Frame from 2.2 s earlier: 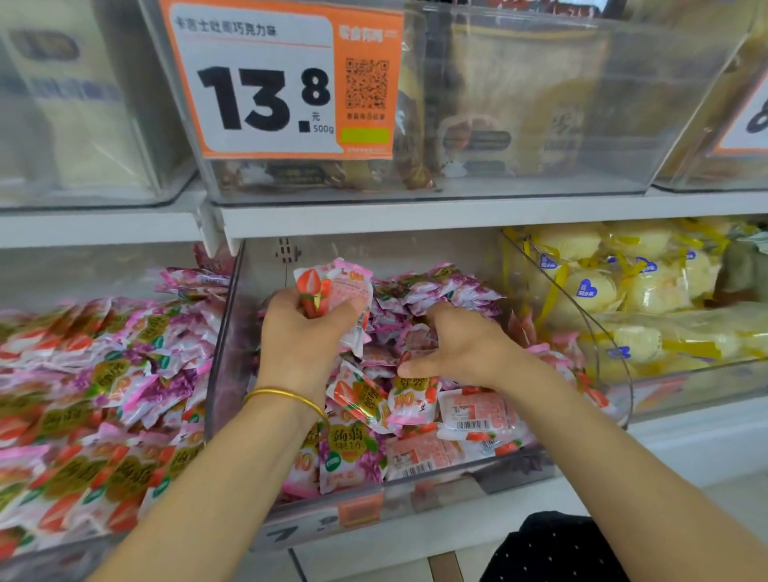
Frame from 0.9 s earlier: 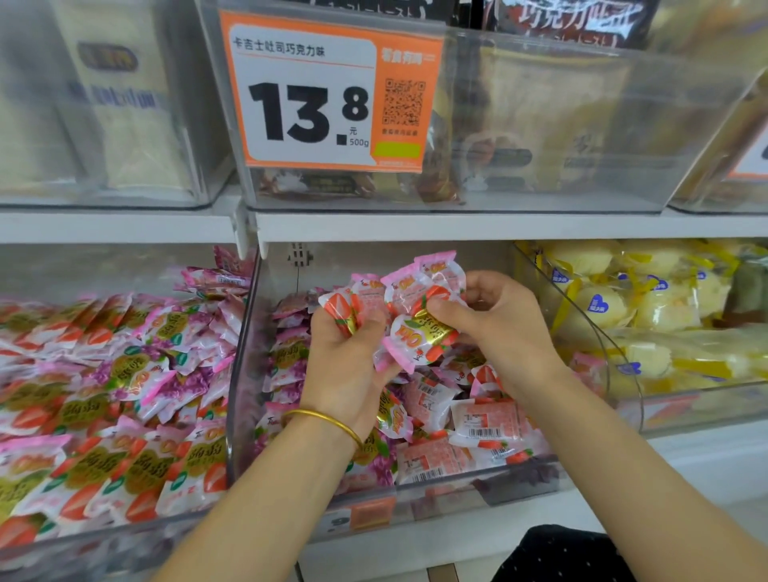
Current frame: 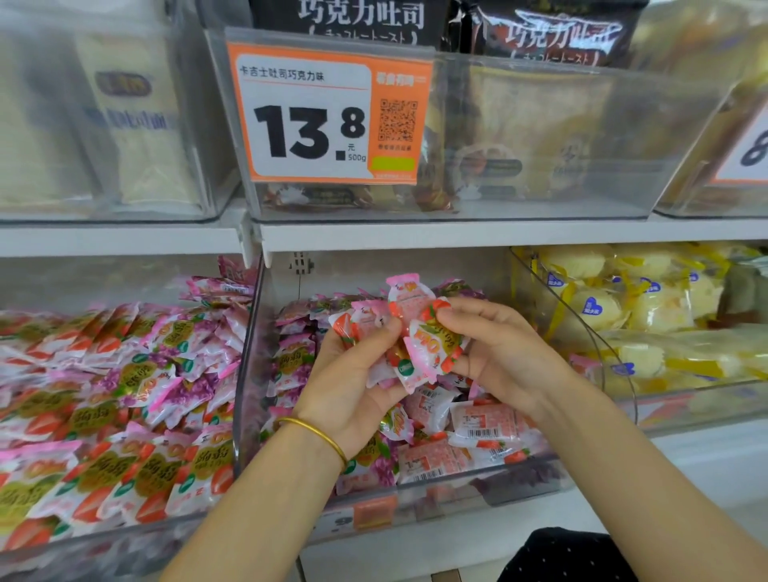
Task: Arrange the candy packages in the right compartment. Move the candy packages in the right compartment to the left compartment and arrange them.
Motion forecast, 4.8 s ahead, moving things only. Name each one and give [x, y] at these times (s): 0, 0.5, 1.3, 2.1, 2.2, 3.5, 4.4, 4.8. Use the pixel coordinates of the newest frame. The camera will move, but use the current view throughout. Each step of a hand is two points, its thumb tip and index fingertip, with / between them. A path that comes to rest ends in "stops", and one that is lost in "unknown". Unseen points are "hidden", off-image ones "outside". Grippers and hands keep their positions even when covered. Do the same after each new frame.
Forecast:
bunch of red strawberry jelly packets: [366, 326] [256, 343] outside outside outside outside outside outside
small bunch of red strawberry jelly packets: [422, 330] [332, 362] [109, 332] [75, 361] [59, 367] [50, 352] [69, 351] [47, 354]
left hand: [406, 323]/[402, 306] [293, 360]/[285, 325] outside outside outside outside outside outside
right hand: [434, 316]/[416, 312] [325, 335]/[305, 319] [71, 332]/[79, 310] [20, 359]/[45, 358] outside/[26, 383] [4, 331]/[22, 332] [18, 332]/[36, 321] outside/[9, 326]

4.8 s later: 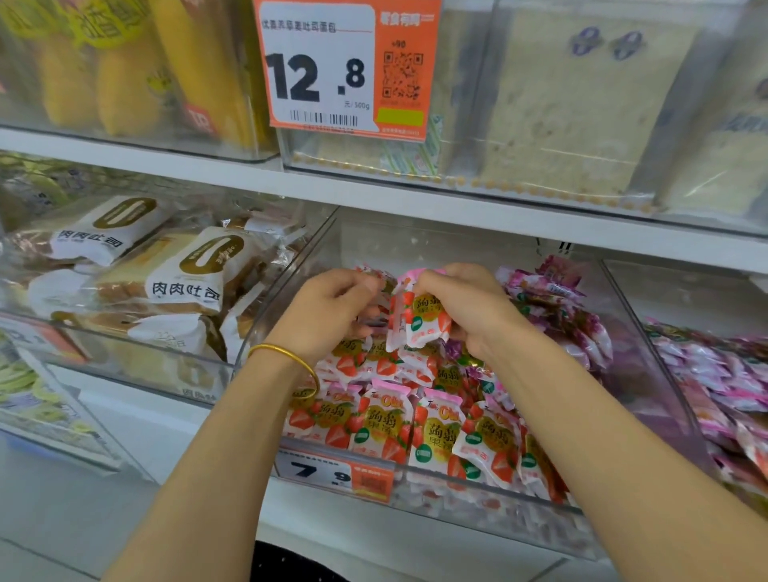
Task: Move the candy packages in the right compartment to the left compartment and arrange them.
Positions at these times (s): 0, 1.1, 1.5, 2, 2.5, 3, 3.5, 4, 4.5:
small bunch of red strawberry jelly packets: [419, 312] [438, 299] [438, 299] [438, 299] [438, 299] [438, 299] [438, 299] hidden hidden
bunch of purple grape jelly packets: hidden [548, 355] [548, 355] [548, 355] [548, 355] [553, 344] [557, 332] [517, 301] [504, 301]
left hand: [372, 278]/[385, 285] [393, 341]/[380, 309] [475, 345]/[470, 295] [566, 409]/[537, 298] [571, 394]/[541, 301] [565, 393]/[526, 305] [534, 338]/[553, 295] [486, 293]/[508, 258] [485, 303]/[464, 266]
right hand: [412, 290]/[424, 285] [400, 326]/[396, 330] [587, 342]/[556, 323] [627, 335]/[608, 288] [645, 334]/[623, 285] [642, 335]/[624, 286] [642, 336]/[626, 286] [642, 336]/[624, 288] [710, 334]/[693, 302]

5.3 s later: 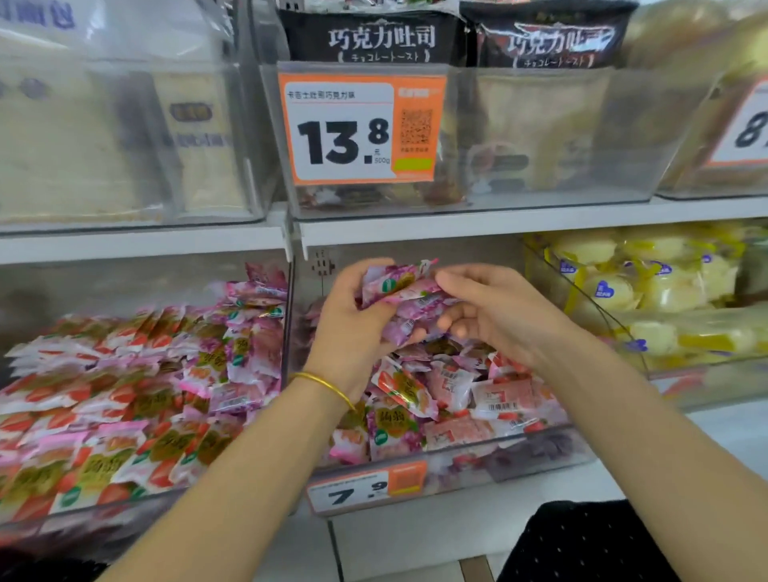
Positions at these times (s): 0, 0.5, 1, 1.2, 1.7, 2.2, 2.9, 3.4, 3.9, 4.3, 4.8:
bunch of purple grape jelly packets: [403, 296] [395, 298] [342, 289] [345, 296] [364, 318] [389, 356] [386, 361] [385, 358] [383, 352] [380, 340] [408, 317]
purple grape jelly packet: hidden [417, 293] [448, 301] [443, 304] [428, 299] [414, 294] [405, 299] [406, 285] hidden hidden hidden
left hand: [397, 302]/[399, 262] [388, 280]/[387, 265] [345, 278]/[342, 261] [347, 284]/[348, 262] [358, 307]/[363, 287] [376, 342]/[384, 319] [374, 358]/[374, 324] [373, 359]/[373, 320] [372, 368]/[368, 312] [376, 344]/[375, 302] [376, 296]/[371, 273]
right hand: [432, 276]/[427, 279] [432, 286]/[434, 278] [462, 284]/[458, 284] [445, 284]/[453, 278] [422, 290]/[403, 278] [444, 276]/[409, 272] [408, 290]/[408, 269] [405, 251]/[406, 257] [399, 266]/[395, 274] [379, 327]/[377, 312] [423, 290]/[415, 292]

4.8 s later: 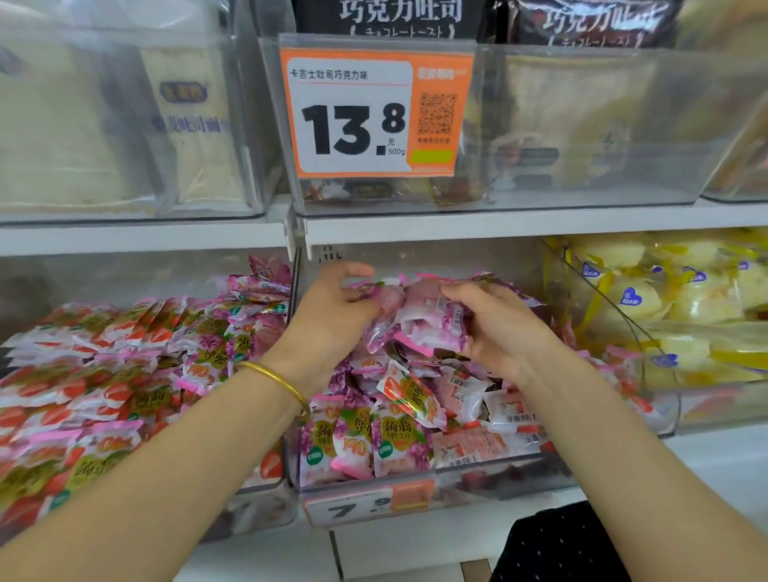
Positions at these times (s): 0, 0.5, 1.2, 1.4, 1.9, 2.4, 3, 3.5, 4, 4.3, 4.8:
bunch of purple grape jelly packets: [418, 318] [447, 321] [473, 333] [462, 339] [446, 327] [432, 325] [431, 311] [413, 302] [422, 295] [424, 298] [439, 302]
left hand: [385, 297]/[380, 272] [363, 325]/[387, 320] [391, 338]/[408, 329] [407, 316]/[417, 299] [465, 340]/[459, 298] [409, 325]/[404, 288] [406, 308]/[418, 303] [421, 304]/[426, 297] [431, 289]/[424, 284] [432, 292]/[426, 288] [446, 289]/[408, 285]
right hand: [435, 292]/[426, 292] [448, 293]/[444, 296] [465, 302]/[460, 310] [444, 313]/[443, 317] [432, 282]/[430, 298] [456, 316]/[435, 294] [478, 285]/[494, 270] [528, 299]/[490, 283] [467, 390]/[457, 379] [472, 383]/[462, 373] [492, 345]/[481, 340]

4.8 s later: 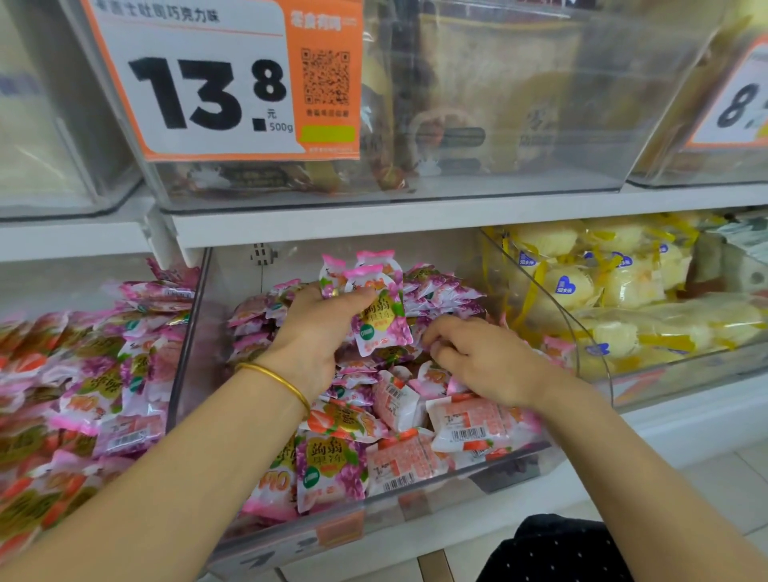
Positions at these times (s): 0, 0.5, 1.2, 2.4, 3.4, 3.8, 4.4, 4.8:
bunch of purple grape jelly packets: [372, 302] [405, 324] [415, 332] [411, 334] [411, 334] hidden hidden hidden
red and white strawberry jelly packet: [397, 401] [397, 401] [397, 401] [404, 405] [357, 337] [351, 361] outside outside
pink-edged strawberry jelly packets: hidden hidden hidden [450, 377] [460, 278] [430, 294] [13, 397] outside
left hand: [379, 288]/[340, 284] [441, 324]/[402, 310] [426, 378]/[427, 341] [401, 415]/[413, 378] [363, 320]/[364, 311] [358, 346]/[366, 320] outside outside
right hand: [431, 345]/[421, 339] [427, 341]/[415, 320] [434, 352]/[421, 324] [420, 410]/[453, 371] [426, 277]/[469, 286] [394, 284]/[439, 266] outside outside

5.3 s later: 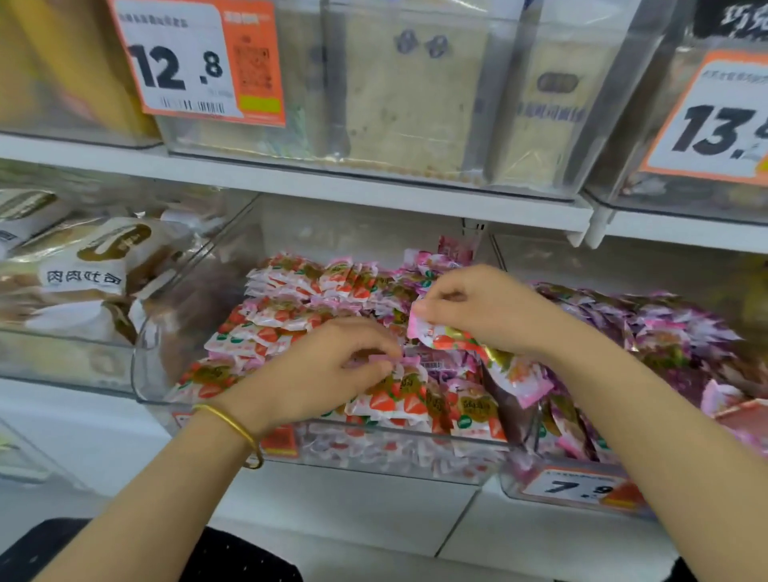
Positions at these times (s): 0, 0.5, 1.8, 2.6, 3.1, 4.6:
pink-edged strawberry jelly packets: [474, 346] [441, 365] [482, 342] [464, 409] [470, 405] [470, 405]
handful of pink-purple grape jelly packets: [433, 309] [433, 309] [433, 309] [433, 309] [448, 311] [434, 263]
left hand: [394, 359]/[413, 351] [409, 331]/[408, 336] [429, 387]/[437, 359] [437, 380]/[439, 349] [435, 343]/[470, 310] [401, 269]/[427, 241]
right hand: [408, 303]/[422, 323] [405, 296]/[430, 323] [490, 307]/[488, 302] [498, 419]/[501, 420] [529, 320]/[496, 305] [518, 318]/[518, 287]

